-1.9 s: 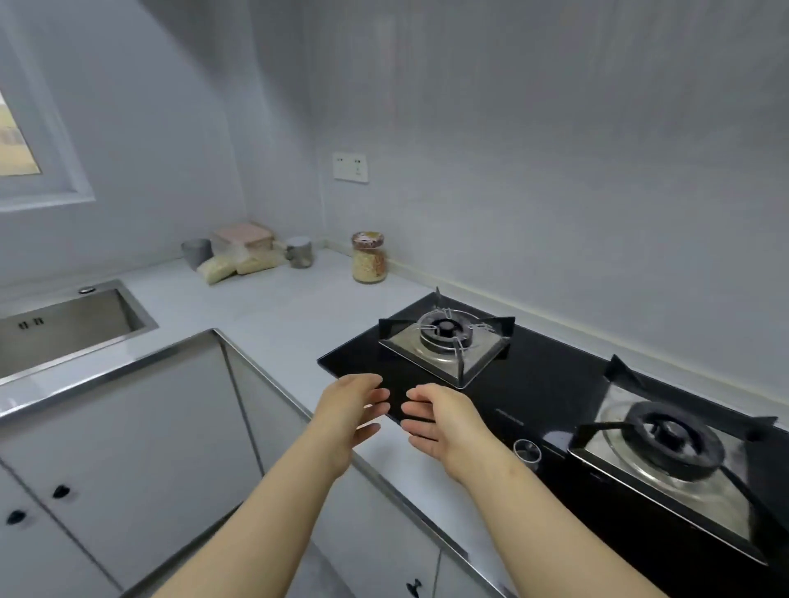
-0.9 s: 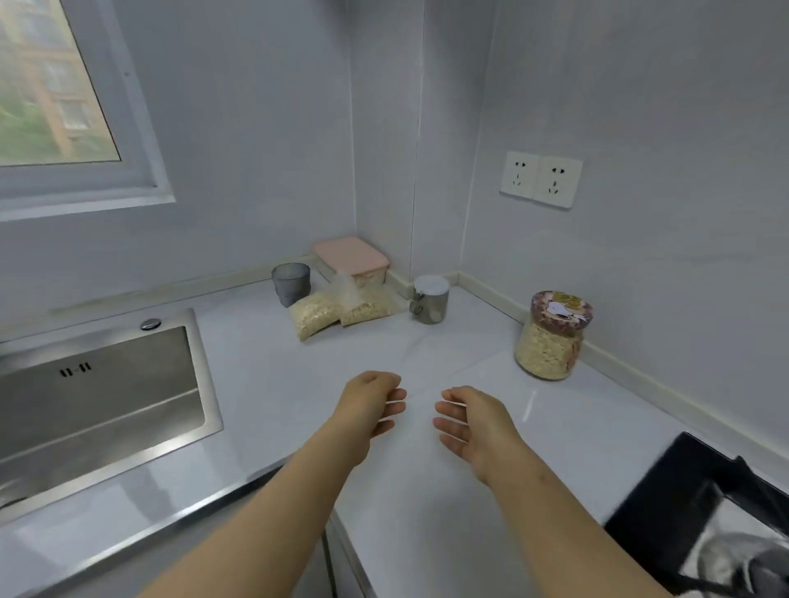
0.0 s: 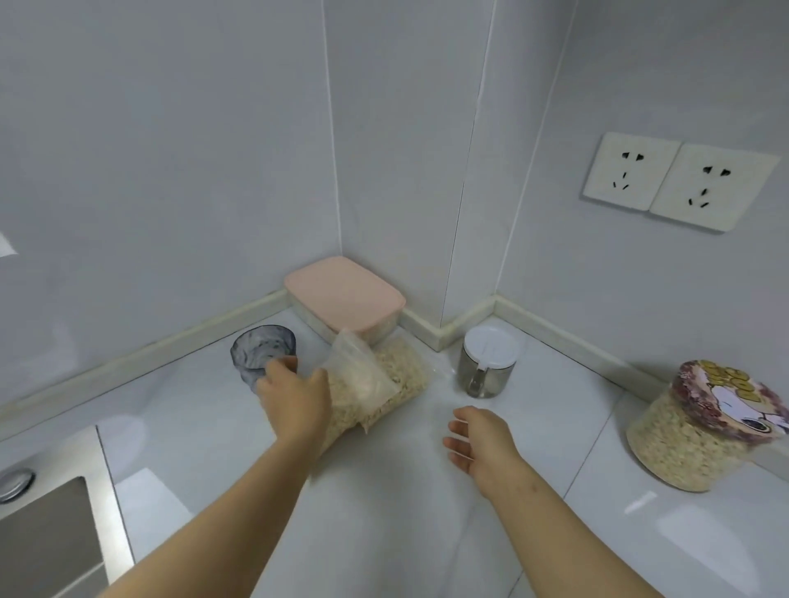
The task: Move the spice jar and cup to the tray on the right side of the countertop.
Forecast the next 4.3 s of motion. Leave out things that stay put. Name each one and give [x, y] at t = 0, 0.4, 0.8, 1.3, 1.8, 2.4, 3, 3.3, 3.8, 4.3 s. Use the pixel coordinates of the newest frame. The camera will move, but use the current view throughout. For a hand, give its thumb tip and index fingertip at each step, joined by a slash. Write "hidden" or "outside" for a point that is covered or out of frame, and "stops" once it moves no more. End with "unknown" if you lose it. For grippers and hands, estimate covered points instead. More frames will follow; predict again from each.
gray textured glass cup: [261, 353] [282, 366] [275, 326] [439, 434] [453, 443] [442, 436] [442, 428] [434, 435] [463, 445] outside
glass spice jar with white lid: [488, 361] [488, 361] [488, 358] [485, 386] [498, 412] [500, 417] [502, 419] [505, 424] [562, 440] outside
left hand: [313, 372]/[290, 363] [302, 355]/[276, 311] [295, 343]/[284, 298] [446, 451]/[465, 385] [462, 465]/[473, 399] [469, 481]/[424, 373] [472, 464]/[429, 394] [473, 455]/[422, 402] [504, 465]/[465, 420] outside
right hand: [457, 415]/[452, 414] [455, 397]/[453, 395] [472, 372]/[477, 376] [500, 416]/[495, 421] [513, 427]/[512, 448] [515, 452]/[516, 454] [522, 452]/[515, 458] [532, 456]/[521, 463] [602, 476]/[597, 492] outside

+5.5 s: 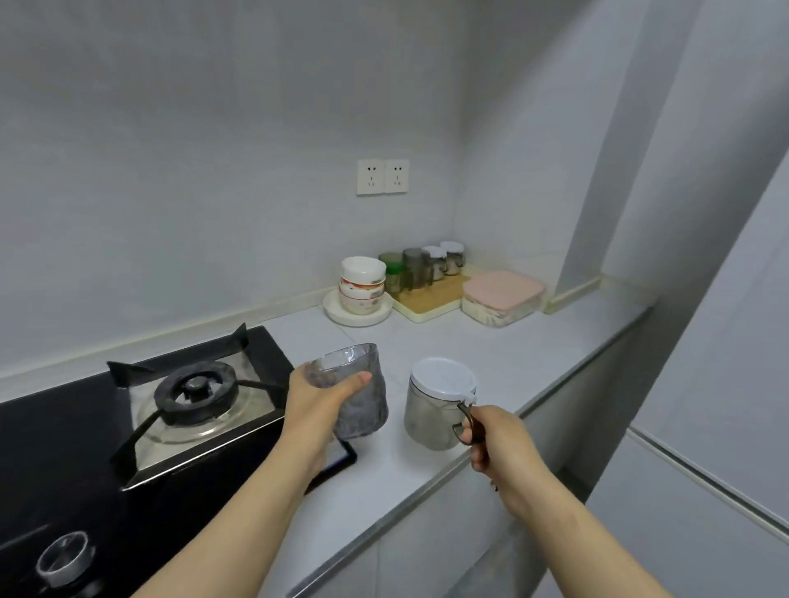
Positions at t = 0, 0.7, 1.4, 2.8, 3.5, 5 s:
gray textured glass cup: [351, 390] [411, 281] [437, 264] [439, 273] [459, 267] [461, 262]
glass spice jar with white lid: [439, 402] [450, 270] [466, 257] [473, 267] [477, 262] [481, 264]
left hand: [369, 376]/[351, 362] [423, 273]/[395, 259] [456, 261]/[423, 251] [456, 273]/[425, 258] [473, 271]/[448, 255] [449, 260]/[442, 254]
right hand: [472, 421]/[465, 428] [461, 275]/[458, 274] [461, 262]/[459, 259] [470, 266]/[473, 260] [478, 263]/[479, 259] [468, 256]/[465, 251]

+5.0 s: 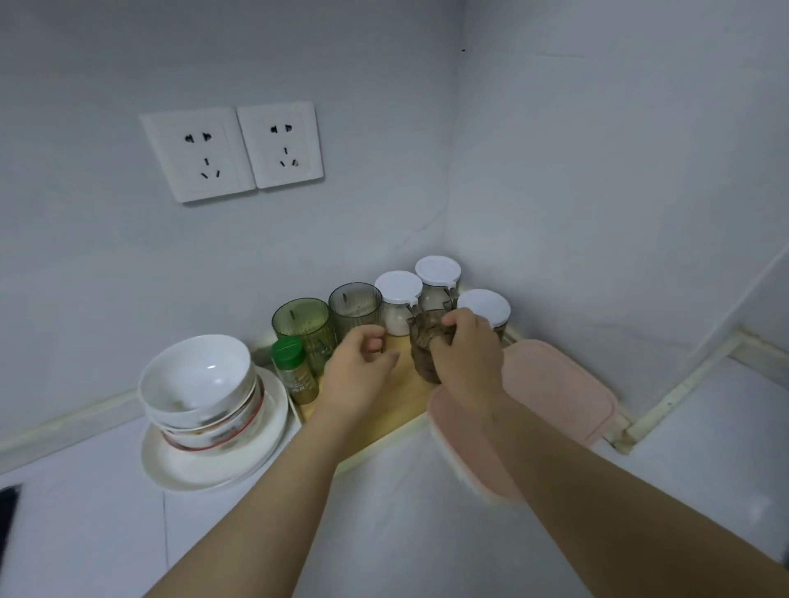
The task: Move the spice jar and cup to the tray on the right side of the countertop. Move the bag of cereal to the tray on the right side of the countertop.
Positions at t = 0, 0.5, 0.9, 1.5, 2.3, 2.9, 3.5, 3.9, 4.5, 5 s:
left hand: [396, 350]/[384, 328] [251, 433]/[253, 413] outside unknown
right hand: [442, 338]/[441, 317] [329, 422]/[324, 405] outside unknown

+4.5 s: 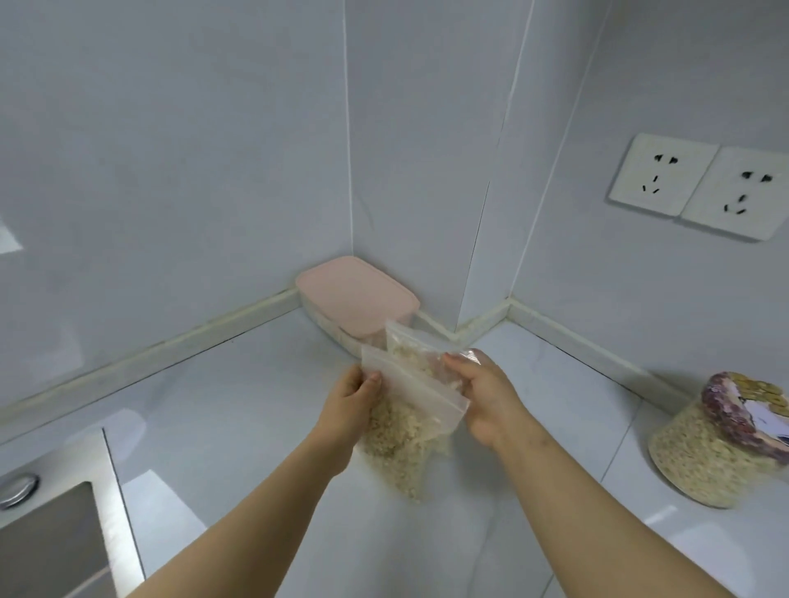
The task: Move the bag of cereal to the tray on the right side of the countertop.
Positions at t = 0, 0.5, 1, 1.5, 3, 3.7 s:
clear bag of oat cereal: [402, 423] [410, 409] [378, 396] [376, 396] hidden hidden
clear bag of oat cereal: [427, 359] [441, 371] [419, 406] [416, 395] hidden hidden
left hand: [378, 372]/[392, 369] [424, 445]/[379, 392] [395, 422]/[354, 383] [388, 428]/[359, 393] outside unknown
right hand: [436, 356]/[445, 357] [438, 392]/[427, 376] [413, 404]/[423, 404] [405, 424]/[431, 402] unknown

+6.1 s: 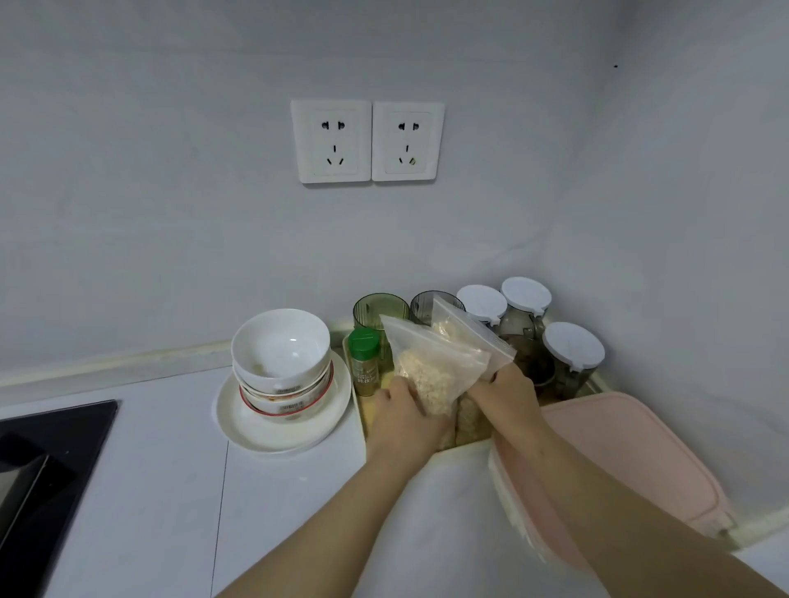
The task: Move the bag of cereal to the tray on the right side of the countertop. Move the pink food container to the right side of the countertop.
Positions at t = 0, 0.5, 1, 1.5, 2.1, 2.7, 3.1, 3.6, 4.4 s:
clear bag of oat cereal: [430, 374] [430, 380] [428, 365] [418, 394] [430, 365] stops
clear bag of oat cereal: [472, 343] [463, 354] [466, 348] [454, 422] outside stops
left hand: [444, 410]/[419, 385] [441, 400]/[394, 339] [454, 365]/[434, 323] [402, 344]/[403, 323] [40, 446]/[58, 436] unknown
right hand: [460, 371]/[468, 384] [484, 357]/[475, 364] [481, 346]/[476, 352] [461, 324]/[467, 306] [131, 423]/[98, 430] unknown

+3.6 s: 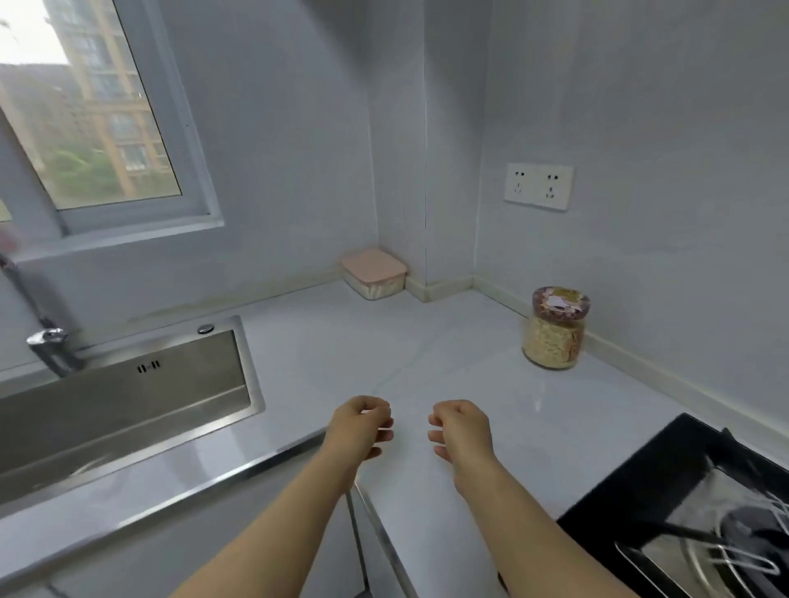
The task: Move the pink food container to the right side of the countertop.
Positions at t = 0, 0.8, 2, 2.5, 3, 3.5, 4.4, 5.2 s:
food container with pink lid: [374, 273] [374, 273] [383, 260] [461, 272] outside hidden hidden hidden
left hand: [385, 408]/[392, 407] [351, 281]/[354, 284] [363, 245]/[355, 261] [434, 253]/[415, 266] outside/[708, 461] unknown
right hand: [441, 416]/[434, 412] [378, 288]/[372, 286] [394, 256]/[411, 261] [481, 270]/[495, 278] outside unknown

